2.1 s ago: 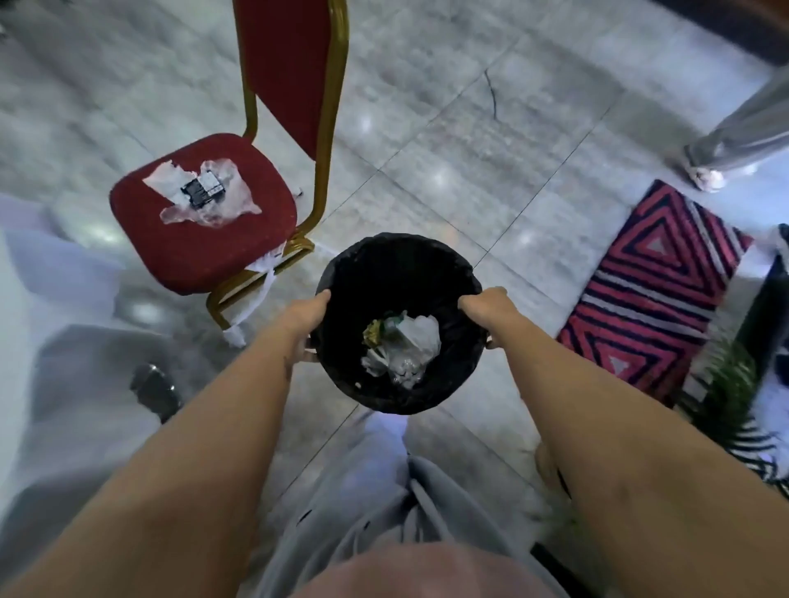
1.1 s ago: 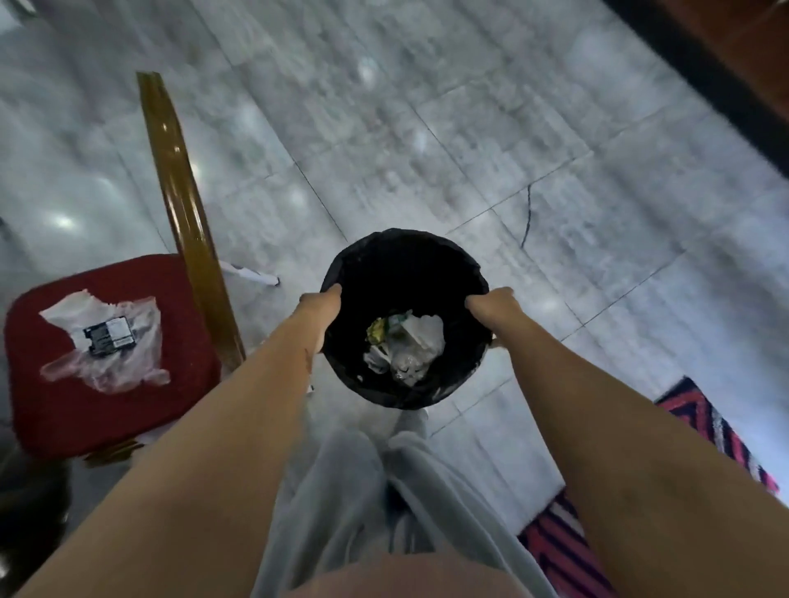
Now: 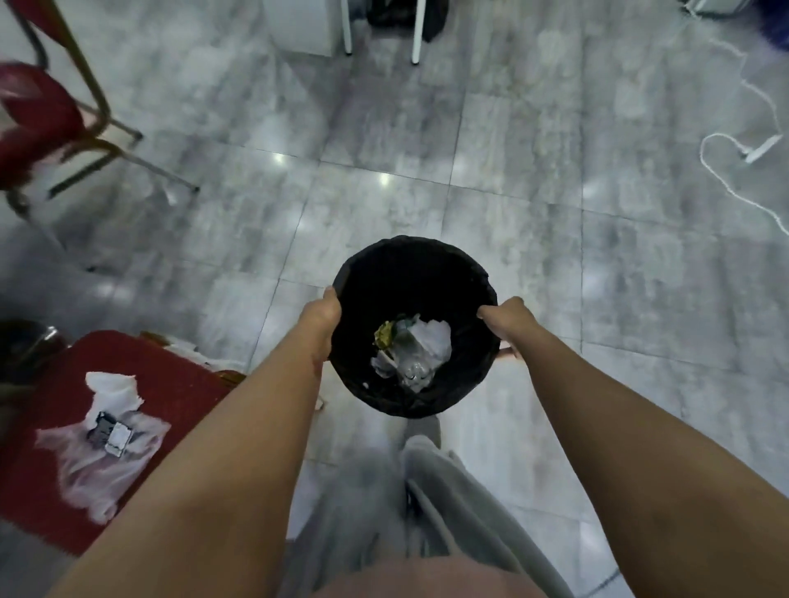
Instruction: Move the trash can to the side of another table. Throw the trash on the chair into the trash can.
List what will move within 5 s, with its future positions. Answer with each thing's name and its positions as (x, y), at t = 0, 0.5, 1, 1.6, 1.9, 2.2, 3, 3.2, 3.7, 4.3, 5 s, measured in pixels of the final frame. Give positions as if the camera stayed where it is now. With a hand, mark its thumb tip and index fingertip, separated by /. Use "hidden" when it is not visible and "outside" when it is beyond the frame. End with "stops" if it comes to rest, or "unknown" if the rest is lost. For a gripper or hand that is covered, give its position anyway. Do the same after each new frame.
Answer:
black-lined trash can: (413, 325) (341, 222) (238, 162) (120, 162) (80, 187) (68, 201) (114, 259) (122, 265) (115, 260) (108, 263) (108, 263)
left hand: (330, 282)/(345, 303) (250, 206)/(280, 226) (139, 155)/(175, 173) (24, 175)/(73, 186) outside/(48, 222) (3, 230)/(53, 241) (89, 289)/(120, 295) (103, 292)/(128, 296) (103, 281)/(125, 293) (69, 314)/(91, 317) (99, 449)/(124, 477)
right hand: (477, 308)/(491, 305) (390, 183)/(397, 193) (264, 109)/(279, 119) (114, 102)/(126, 100) (70, 131)/(83, 128) (47, 151)/(55, 149) (89, 223)/(92, 222) (98, 233)/(101, 232) (97, 233)/(93, 231) (59, 273)/(57, 275) (74, 408)/(59, 400)

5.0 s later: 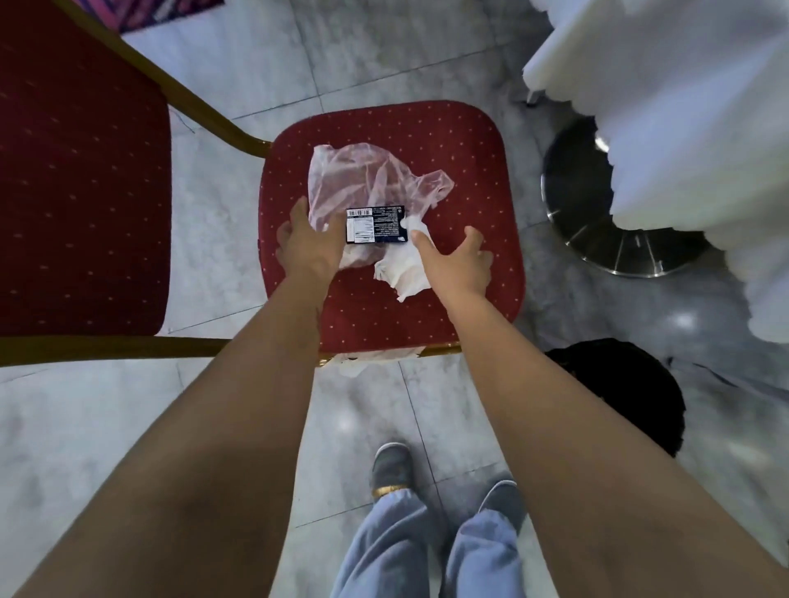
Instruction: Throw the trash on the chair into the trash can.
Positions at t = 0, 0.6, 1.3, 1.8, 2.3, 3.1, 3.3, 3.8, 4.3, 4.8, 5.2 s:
plastic bag with dark wrapper and tissue: (374, 219) (389, 229) (549, 348) (598, 423) (588, 402) (569, 390) (569, 390) (569, 390) (569, 390) (569, 390) hidden
white tissue with yellow wrapper and clear plastic: outside outside outside outside outside outside outside outside outside outside (695, 447)
left hand: (341, 207)/(304, 196) (388, 243)/(384, 238) (581, 369)/(543, 334) (645, 440)/(616, 411) (648, 439)/(610, 416) outside outside outside outside outside outside/(764, 458)
right hand: (415, 231)/(466, 229) (401, 246)/(407, 237) (588, 392)/(594, 381) (646, 461)/(652, 459) (657, 463)/(662, 451) outside outside outside outside outside outside

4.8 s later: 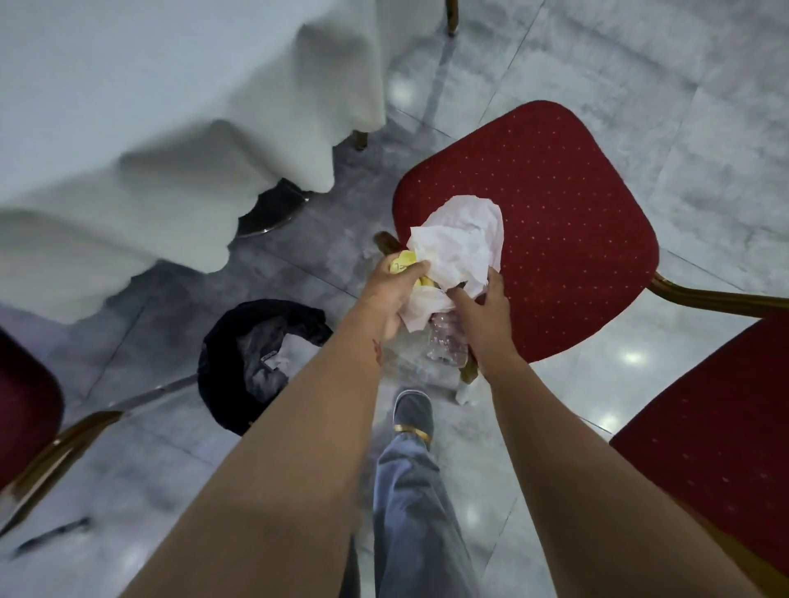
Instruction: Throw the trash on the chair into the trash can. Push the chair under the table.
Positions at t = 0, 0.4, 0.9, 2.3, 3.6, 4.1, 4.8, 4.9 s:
white tissue with yellow wrapper and clear plastic: (449, 265) (310, 350) (284, 369) (280, 336) stops
red chair with gold frame: (25, 419) (25, 419) (25, 419) (25, 419) outside outside outside outside
left hand: (423, 268)/(408, 263) (245, 374)/(239, 366) (223, 382)/(228, 384) outside unknown
right hand: (437, 285)/(465, 266) (269, 390)/(302, 360) (254, 384)/(288, 363) outside unknown

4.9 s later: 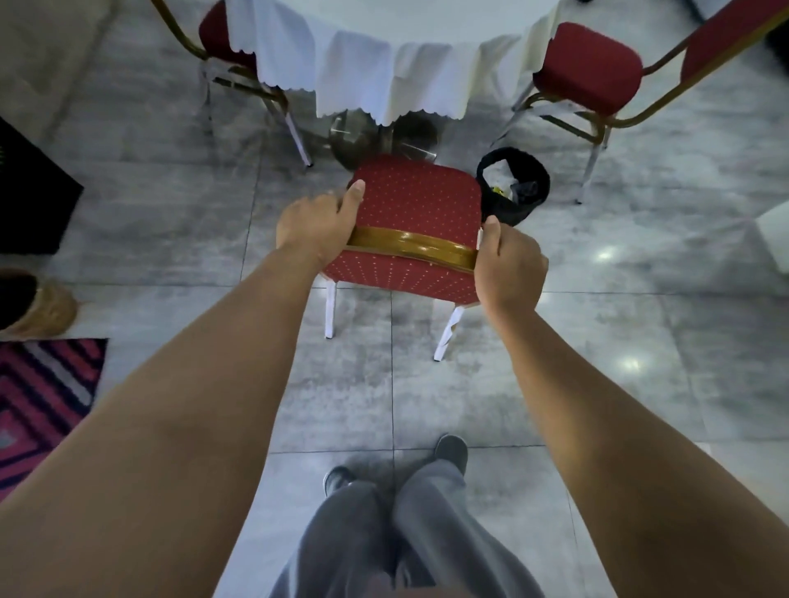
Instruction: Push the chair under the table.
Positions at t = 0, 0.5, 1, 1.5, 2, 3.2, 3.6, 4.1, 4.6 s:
red chair with gold frame: (407, 234) (415, 238) (455, 241) (460, 214) (428, 136) (412, 85) (415, 82) (360, 183) (360, 183)
left hand: (356, 183)/(354, 203) (377, 203)/(365, 236) (424, 215)/(413, 228) (416, 177)/(399, 167) (383, 88)/(370, 84) (366, 19)/(359, 16) (359, 21)/(356, 45) (489, 50)/(470, 50) (600, 127)/(580, 117)
right hand: (501, 220)/(486, 253) (526, 217)/(510, 207) (570, 204)/(544, 198) (546, 183)/(531, 175) (506, 102)/(496, 101) (481, 36)/(475, 37) (482, 33)/(473, 61) (529, 93)/(536, 89) (658, 150)/(667, 147)

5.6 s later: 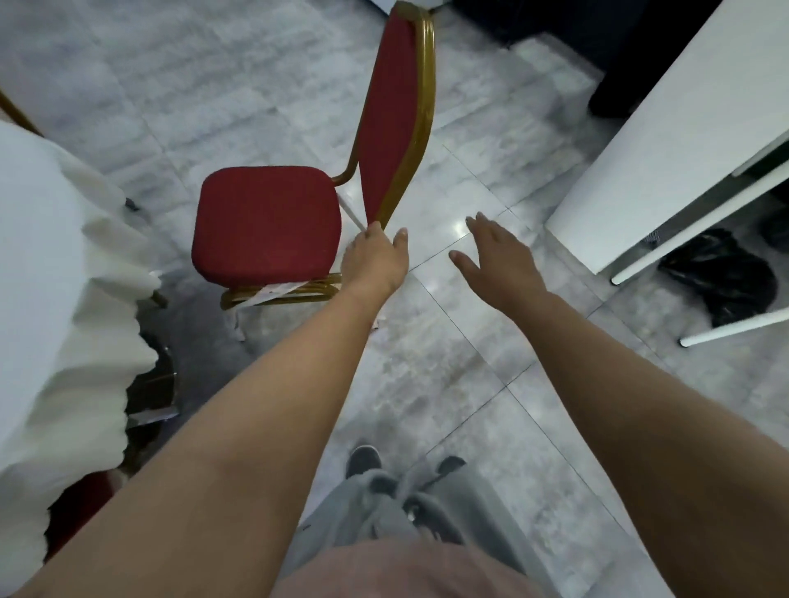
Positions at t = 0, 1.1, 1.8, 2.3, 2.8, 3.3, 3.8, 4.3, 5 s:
red chair with gold frame: (308, 216) (304, 207) (295, 206) (291, 214) (285, 238) (288, 238) (284, 217) (280, 210) (242, 225)
left hand: (399, 228)/(375, 230) (400, 38)/(382, 61) (390, 48)/(368, 70) (384, 40)/(360, 66) (396, 78)/(369, 96) (394, 50)/(371, 82) (389, 20)/(373, 57) outside/(361, 30) (318, 9)/(302, 40)
right hand: (455, 250)/(473, 217) (408, 20)/(395, 18) (403, 9)/(380, 24) (397, 9)/(368, 21) outside/(370, 30) (392, 1)/(364, 16) outside outside outside

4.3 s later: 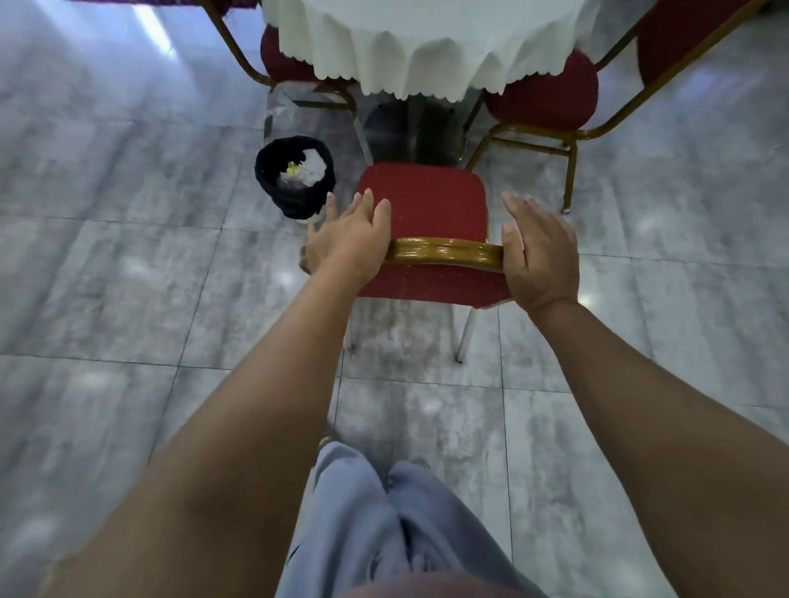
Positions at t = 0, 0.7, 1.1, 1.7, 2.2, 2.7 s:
red chair with gold frame: (425, 240) (448, 174) (443, 117) (429, 99) stops
left hand: (381, 202)/(368, 189) (396, 132)/(385, 122) (395, 70)/(384, 67) (372, 55)/(365, 52) stops
right hand: (513, 222)/(509, 194) (517, 146)/(515, 126) (506, 86)/(505, 70) (479, 69)/(477, 59) stops

